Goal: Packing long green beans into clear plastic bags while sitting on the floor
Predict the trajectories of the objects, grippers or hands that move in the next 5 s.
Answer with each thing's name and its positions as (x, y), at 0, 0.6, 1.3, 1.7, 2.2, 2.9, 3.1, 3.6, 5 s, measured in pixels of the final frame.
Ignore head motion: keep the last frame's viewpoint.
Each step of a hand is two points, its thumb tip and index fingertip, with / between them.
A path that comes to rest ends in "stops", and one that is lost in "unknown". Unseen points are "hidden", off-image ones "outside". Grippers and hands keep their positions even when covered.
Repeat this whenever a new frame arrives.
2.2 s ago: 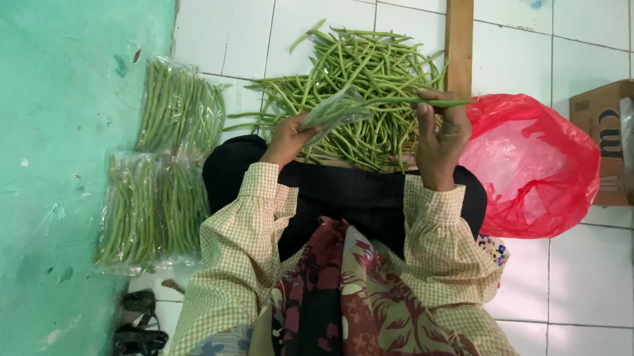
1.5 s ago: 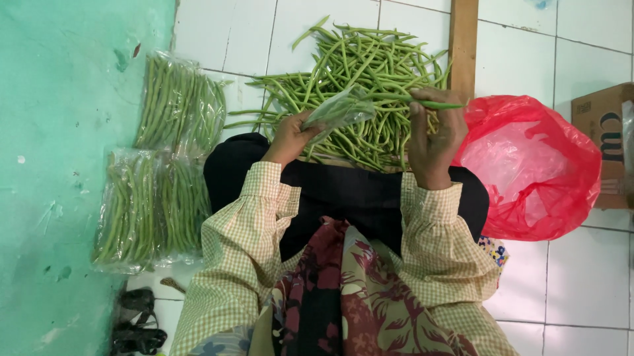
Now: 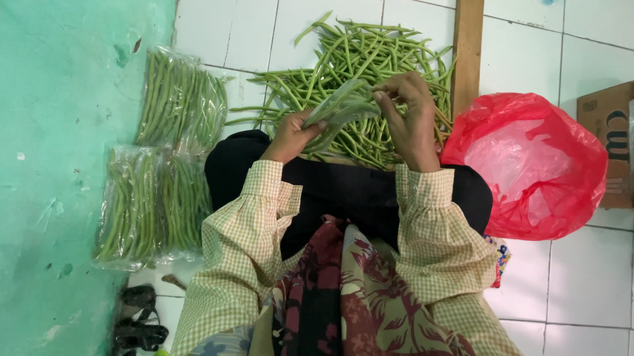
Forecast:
clear plastic bag of green beans: (337, 112) (338, 108) (322, 114) (172, 194) (166, 210) (179, 206) stops
left hand: (327, 123)/(333, 115) (329, 121)/(333, 112) (277, 180)/(267, 154) (183, 235)/(167, 226) (185, 256)/(146, 256) (188, 217)/(181, 195) (198, 189)/(189, 176) (337, 176)/(336, 167) (420, 156)/(432, 146)
right hand: (380, 87)/(377, 88) (348, 123)/(366, 80) (358, 86)/(359, 91) (160, 169)/(156, 155) (194, 206)/(180, 195) (279, 193)/(266, 175) (338, 181)/(334, 157) (346, 204)/(342, 194) (425, 175)/(425, 165)

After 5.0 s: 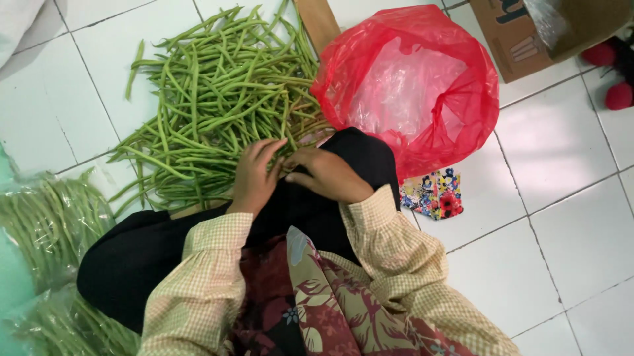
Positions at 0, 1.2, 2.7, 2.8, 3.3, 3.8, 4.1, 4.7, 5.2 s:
clear plastic bag: hidden (396, 103) (325, 177) (329, 173) (329, 188) (340, 186) (343, 183) (356, 181) (343, 185)
left hand: (281, 156)/(286, 139) (395, 154)/(386, 133) (280, 176)/(278, 175) (269, 175)/(271, 174) (266, 181)/(279, 182) (283, 189)/(289, 187) (287, 187)/(294, 186) (295, 191)/(301, 190) (294, 192)/(300, 190)
right hand: (286, 180)/(284, 167) (405, 96)/(409, 96) (389, 165)/(389, 170) (403, 162)/(399, 167) (398, 173)/(390, 173) (399, 157)/(408, 151) (391, 161)/(419, 150) (304, 227)/(309, 184) (368, 174)/(382, 145)

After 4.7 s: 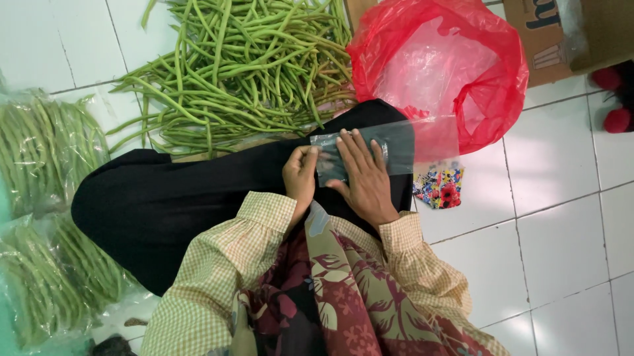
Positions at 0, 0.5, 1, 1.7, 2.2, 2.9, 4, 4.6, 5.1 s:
clear plastic bag: (381, 146) (366, 150) (372, 147) (238, 104) (142, 36) (149, 49) (176, 67) (149, 55) (138, 48)
long green bean: hidden hidden hidden hidden hidden outside (157, 59) hidden hidden
left hand: (314, 148)/(319, 150) (313, 149)/(319, 149) (325, 155)/(313, 135) (231, 96)/(231, 84) (128, 36)/(122, 21) (122, 42)/(127, 35) (155, 66)/(153, 62) (122, 52)/(127, 43) (113, 49)/(118, 37)
right hand: (324, 182)/(338, 139) (394, 142)/(412, 115) (417, 139)/(426, 143) (252, 91)/(258, 75) (246, 50)/(249, 30) outside (175, 48)/(172, 40) (279, 39)/(281, 22) (286, 45)/(286, 34)

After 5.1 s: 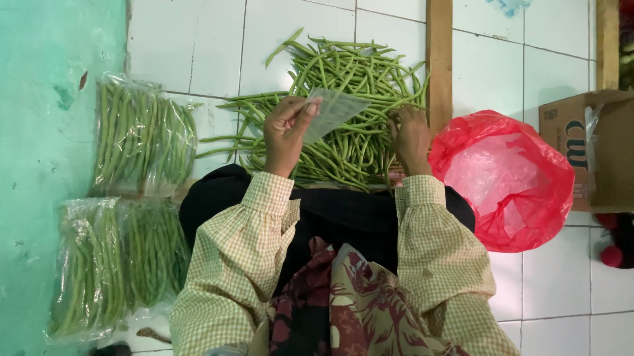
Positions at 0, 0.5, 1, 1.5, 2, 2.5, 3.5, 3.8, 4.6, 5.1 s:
clear plastic bag: (332, 111) (333, 116) (336, 119) (340, 127) (336, 126) (341, 133) (326, 111) (326, 111) (336, 121) (331, 126)
long green bean: hidden (393, 110) (395, 102) (370, 119) (353, 126) (349, 127) hidden hidden hidden hidden
long green bean: hidden hidden hidden hidden hidden hidden hidden hidden (407, 105) (364, 119)
left hand: (314, 106)/(320, 99) (316, 111)/(317, 104) (318, 114)/(320, 109) (324, 117)/(326, 113) (319, 113)/(323, 112) (329, 120)/(336, 118) (307, 110)/(315, 104) (309, 110)/(316, 104) (318, 116)/(326, 108) (320, 121)/(321, 111)
right hand: (389, 123)/(393, 116) (410, 120)/(414, 112) (418, 123)/(423, 118) (388, 131)/(386, 120) (377, 133)/(372, 131) (363, 129)/(357, 120) (355, 134)/(356, 121) (359, 124)/(361, 119) (361, 107)/(363, 107) (364, 107)/(388, 81)

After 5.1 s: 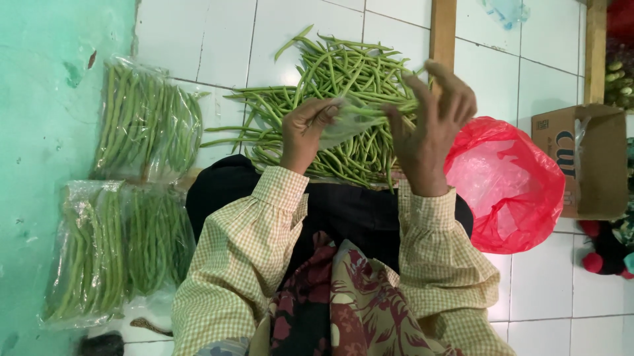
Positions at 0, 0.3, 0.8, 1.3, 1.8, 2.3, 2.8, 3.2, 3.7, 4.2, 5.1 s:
clear plastic bag: (345, 119) (344, 115) (352, 111) (353, 112) (356, 112) (355, 105) (357, 124) (355, 119) (352, 112) (348, 106) (349, 108)
long green bean: (381, 111) (384, 106) (387, 110) (383, 112) (370, 116) (378, 111) (366, 115) hidden hidden hidden hidden
long green bean: hidden hidden hidden hidden hidden hidden hidden hidden hidden (367, 127) (427, 105)
left hand: (333, 113)/(335, 103) (329, 106)/(336, 97) (335, 108)/(342, 101) (336, 108)/(345, 102) (337, 109)/(346, 104) (334, 109)/(344, 102) (346, 114)/(356, 112) (338, 112)/(348, 105) (333, 107)/(339, 103) (325, 103)/(332, 96) (330, 109)/(334, 102)
right hand: (383, 99)/(407, 75) (429, 95)/(434, 81) (406, 100)/(424, 94) (427, 97)/(423, 96) (377, 110)/(383, 105) (412, 110)/(423, 112) (370, 116)/(386, 113) (364, 119)/(377, 117) (376, 115)/(381, 98) (372, 132)/(376, 125) (483, 126)/(484, 123)

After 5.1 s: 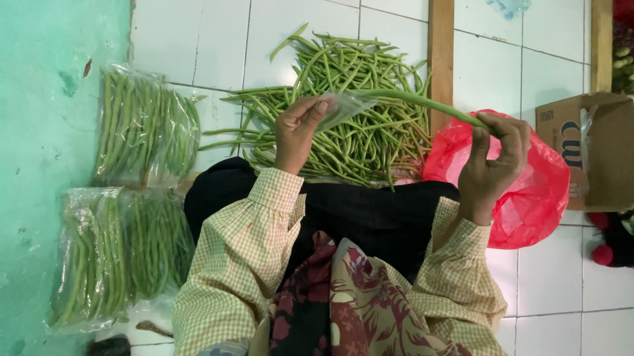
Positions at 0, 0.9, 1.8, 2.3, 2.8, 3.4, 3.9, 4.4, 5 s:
clear plastic bag: (343, 107) (346, 115) (350, 120) (341, 107) (339, 105) (335, 108) (336, 107) (340, 111) (342, 113)
long green bean: (421, 101) (361, 120) hidden hidden hidden hidden hidden hidden hidden
long green bean: hidden hidden hidden hidden hidden hidden (383, 132) (465, 108) (362, 116)
left hand: (323, 108)/(327, 101) (326, 108)/(334, 102) (339, 114)/(347, 109) (321, 105)/(327, 97) (318, 101)/(325, 92) (315, 103)/(320, 93) (317, 104)/(321, 95) (321, 108)/(326, 103) (323, 108)/(332, 102)
right hand: (478, 121)/(480, 117) (387, 123)/(388, 122) (351, 129)/(352, 125) (387, 104)/(389, 95) (362, 131)/(366, 124) (380, 132)/(385, 128) (388, 140)/(386, 135) (462, 112)/(470, 103) (372, 112)/(371, 98)

